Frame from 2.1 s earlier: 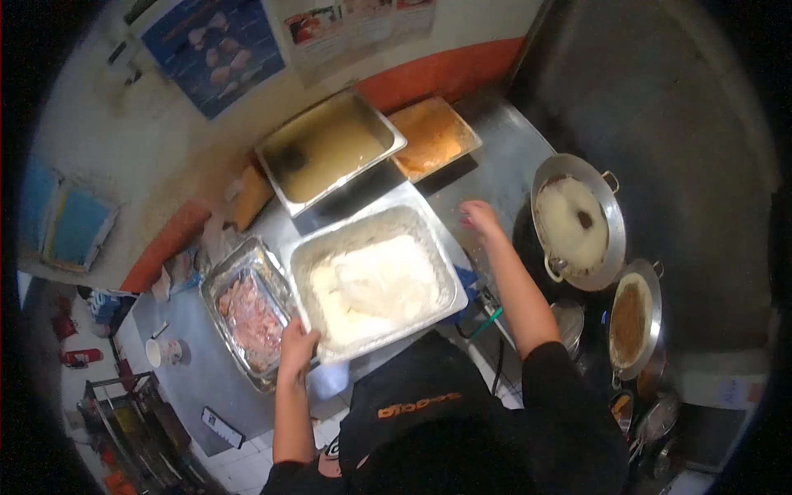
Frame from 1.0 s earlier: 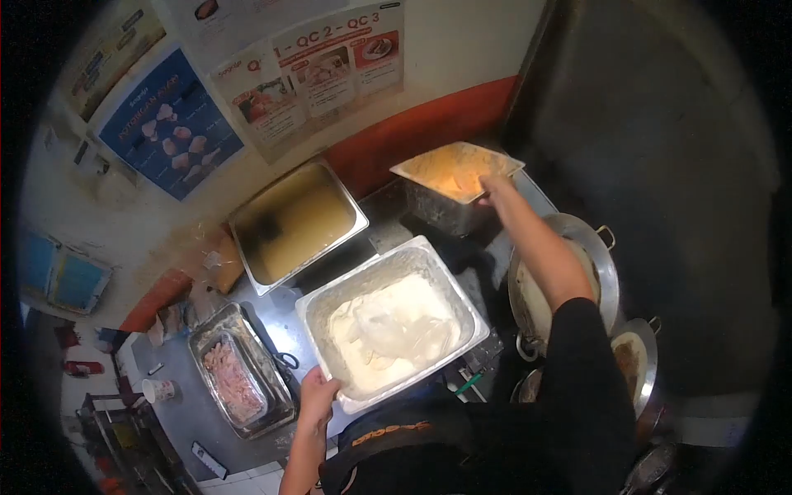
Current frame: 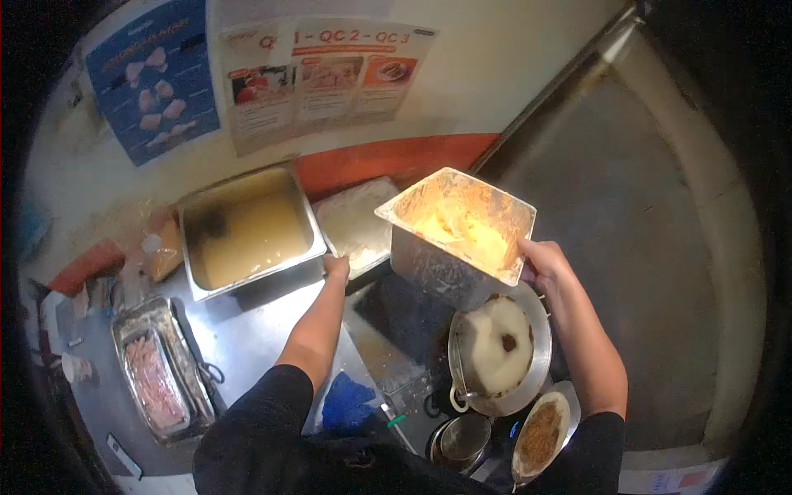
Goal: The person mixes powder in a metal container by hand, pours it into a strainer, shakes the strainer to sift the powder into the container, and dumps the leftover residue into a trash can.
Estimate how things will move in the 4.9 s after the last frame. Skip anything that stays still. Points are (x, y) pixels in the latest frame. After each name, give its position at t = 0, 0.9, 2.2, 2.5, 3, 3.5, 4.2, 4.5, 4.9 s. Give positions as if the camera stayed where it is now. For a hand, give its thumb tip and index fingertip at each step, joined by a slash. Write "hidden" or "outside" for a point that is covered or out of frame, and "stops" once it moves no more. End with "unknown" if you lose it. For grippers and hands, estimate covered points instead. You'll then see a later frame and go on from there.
metal pan of orange powder: (458, 233) (256, 378) (265, 364) stops
left hand: (350, 252)/(338, 249) (205, 406)/(207, 397) (220, 368)/(215, 356) (216, 375)/(213, 362) (235, 351)/(239, 349) (239, 356)/(242, 355) (255, 394)/(255, 390) (267, 398)/(261, 392) (252, 372)/(246, 368)
right hand: (518, 241)/(513, 249) (280, 433)/(285, 440) (282, 327)/(292, 324) (275, 344)/(281, 342) (259, 365)/(267, 352) (275, 350)/(271, 350) (273, 358)/(279, 357) (267, 343)/(268, 334) (260, 353)/(260, 338)

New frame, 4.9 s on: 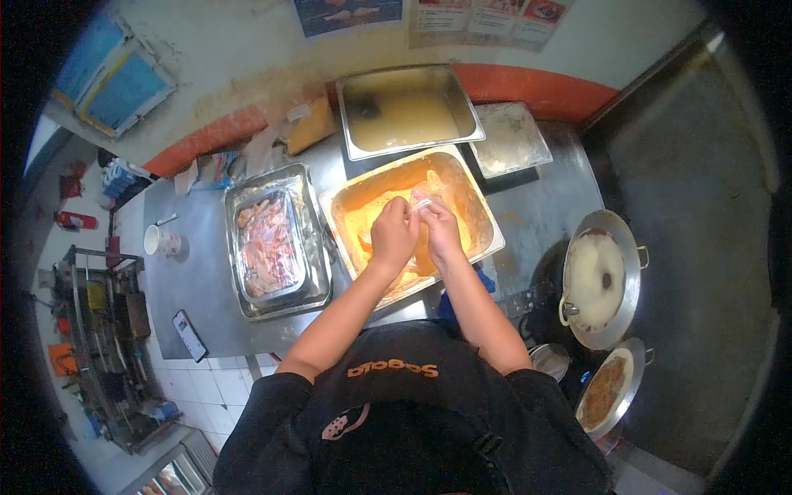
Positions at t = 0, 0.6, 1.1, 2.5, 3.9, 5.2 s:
left hand: (415, 216)/(409, 212) (435, 244)/(429, 244) (437, 236)/(437, 230) (412, 258)/(406, 239) (397, 233)/(399, 217) (377, 197)/(405, 204)
right hand: (424, 203)/(422, 193) (449, 188)/(430, 185) (443, 207)/(443, 204) (457, 197)/(451, 186) (415, 201)/(416, 182) (399, 251)/(404, 249)

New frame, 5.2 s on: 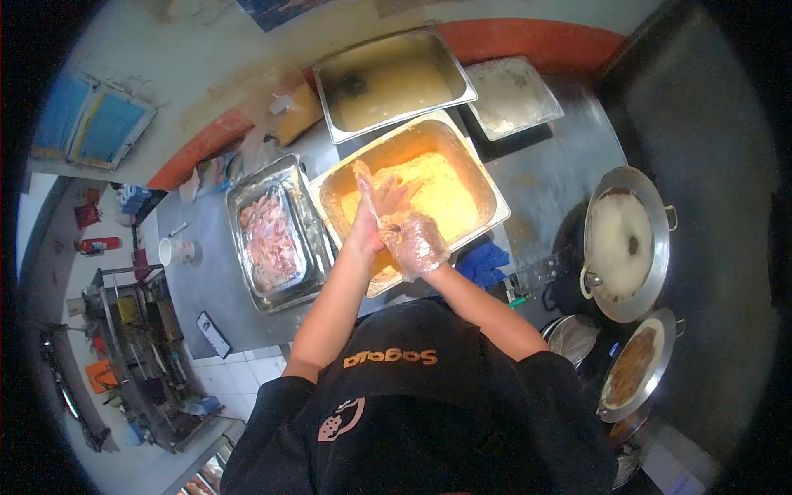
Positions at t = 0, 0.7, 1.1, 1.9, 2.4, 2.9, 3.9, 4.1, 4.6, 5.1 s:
left hand: (360, 179)/(396, 181) (383, 165)/(390, 173) (368, 169)/(394, 174) (391, 198)/(397, 200) (415, 228)/(412, 227) (382, 182)/(373, 178) (392, 193)/(378, 184) (377, 199)/(375, 195) (377, 199)/(376, 198) (385, 203)/(357, 186)
right hand: (387, 235)/(394, 231) (389, 234)/(394, 230) (379, 253)/(387, 244) (409, 202)/(410, 201) (412, 224)/(413, 229) (398, 183)/(404, 182) (407, 189)/(406, 185) (440, 197)/(442, 193) (414, 176)/(417, 173) (403, 179)/(410, 171)

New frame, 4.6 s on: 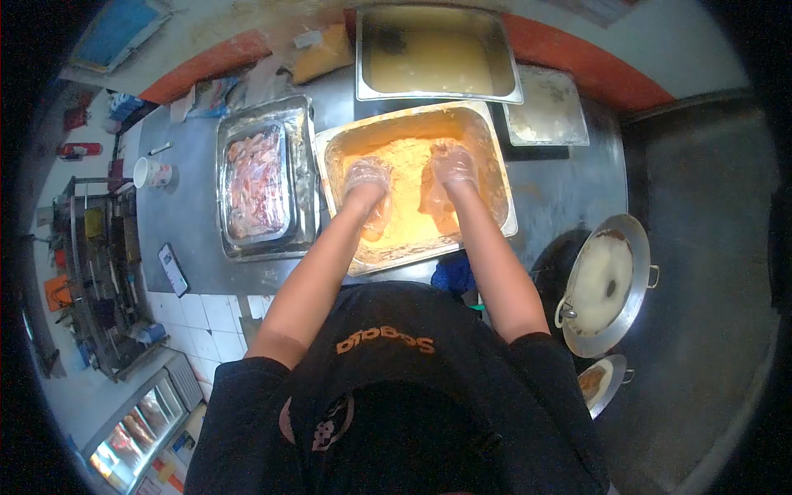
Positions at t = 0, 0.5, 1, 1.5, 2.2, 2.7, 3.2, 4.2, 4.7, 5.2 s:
left hand: (384, 171)/(382, 168) (390, 176)/(365, 149) (386, 222)/(379, 218) (392, 228)/(386, 223) (402, 234)/(402, 231) (399, 228)/(401, 232) (395, 190)/(388, 176) (381, 213)/(376, 199) (377, 179)/(371, 167) (389, 197)/(378, 162)
right hand: (431, 158)/(434, 155) (416, 157)/(425, 150) (436, 211)/(437, 207) (447, 198)/(447, 195) (417, 219)/(417, 222) (412, 231)/(416, 232) (418, 195)/(420, 193) (426, 195)/(422, 199) (403, 200)/(408, 189) (441, 201)/(444, 194)

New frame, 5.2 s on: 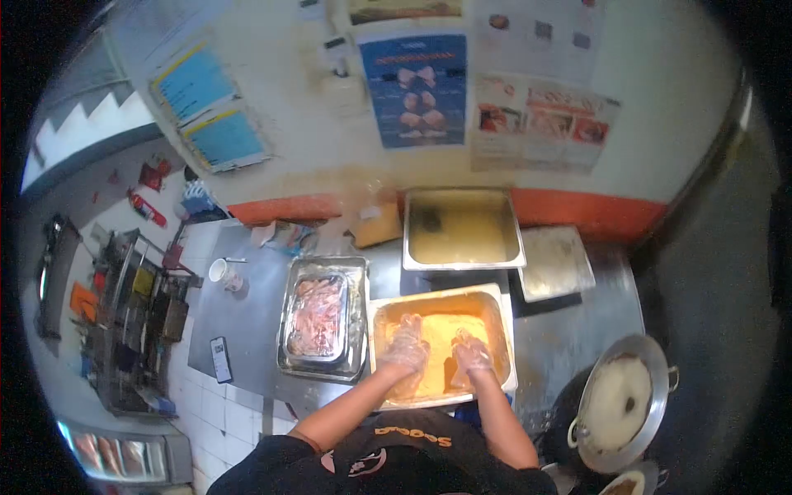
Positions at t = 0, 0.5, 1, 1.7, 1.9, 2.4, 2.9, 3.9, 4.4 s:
left hand: (421, 339)/(415, 314) (383, 249)/(373, 222) (296, 13)/(285, 24) (305, 12)/(296, 20) (305, 10)/(292, 20) (305, 12)/(292, 21) (307, 13)/(291, 22) (302, 12)/(293, 19) (290, 9)/(289, 18)

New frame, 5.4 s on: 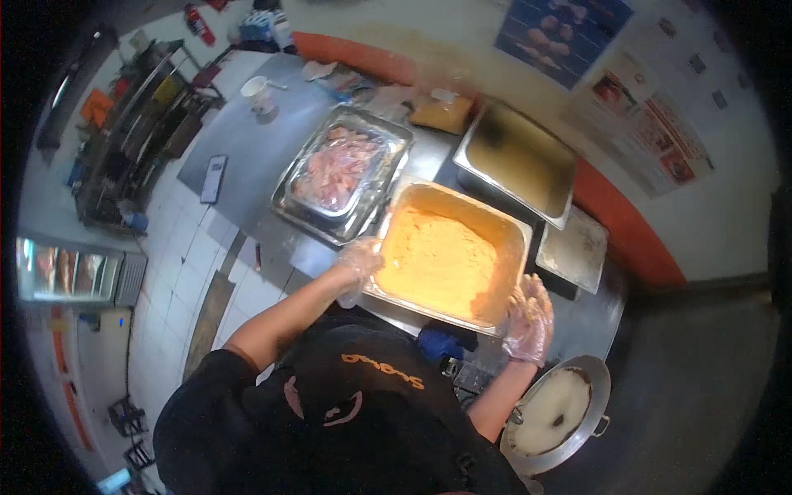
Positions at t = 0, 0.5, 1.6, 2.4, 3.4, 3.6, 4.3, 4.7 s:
metal pan of orange powder: (445, 257) (290, 283) (127, 310) (101, 208) (134, 112) (155, 98) (187, 103) (188, 106)
round mesh strainer with handle: hidden (255, 215) (255, 215) (230, 246) (207, 138) (212, 128) (227, 133) (226, 136)
left hand: (380, 266)/(380, 254) (229, 301)/(233, 279) (124, 341)/(124, 340) (95, 242)/(96, 239) (130, 128)/(129, 128) (146, 125)/(145, 125) (174, 118)/(174, 116) (176, 116)/(175, 115)
right hand: (539, 301)/(540, 280) (493, 353)/(524, 303) (229, 251)/(229, 254) (220, 263)/(226, 264) (171, 157)/(171, 162) (176, 140)/(178, 148) (195, 140)/(197, 146) (196, 142)/(196, 148)

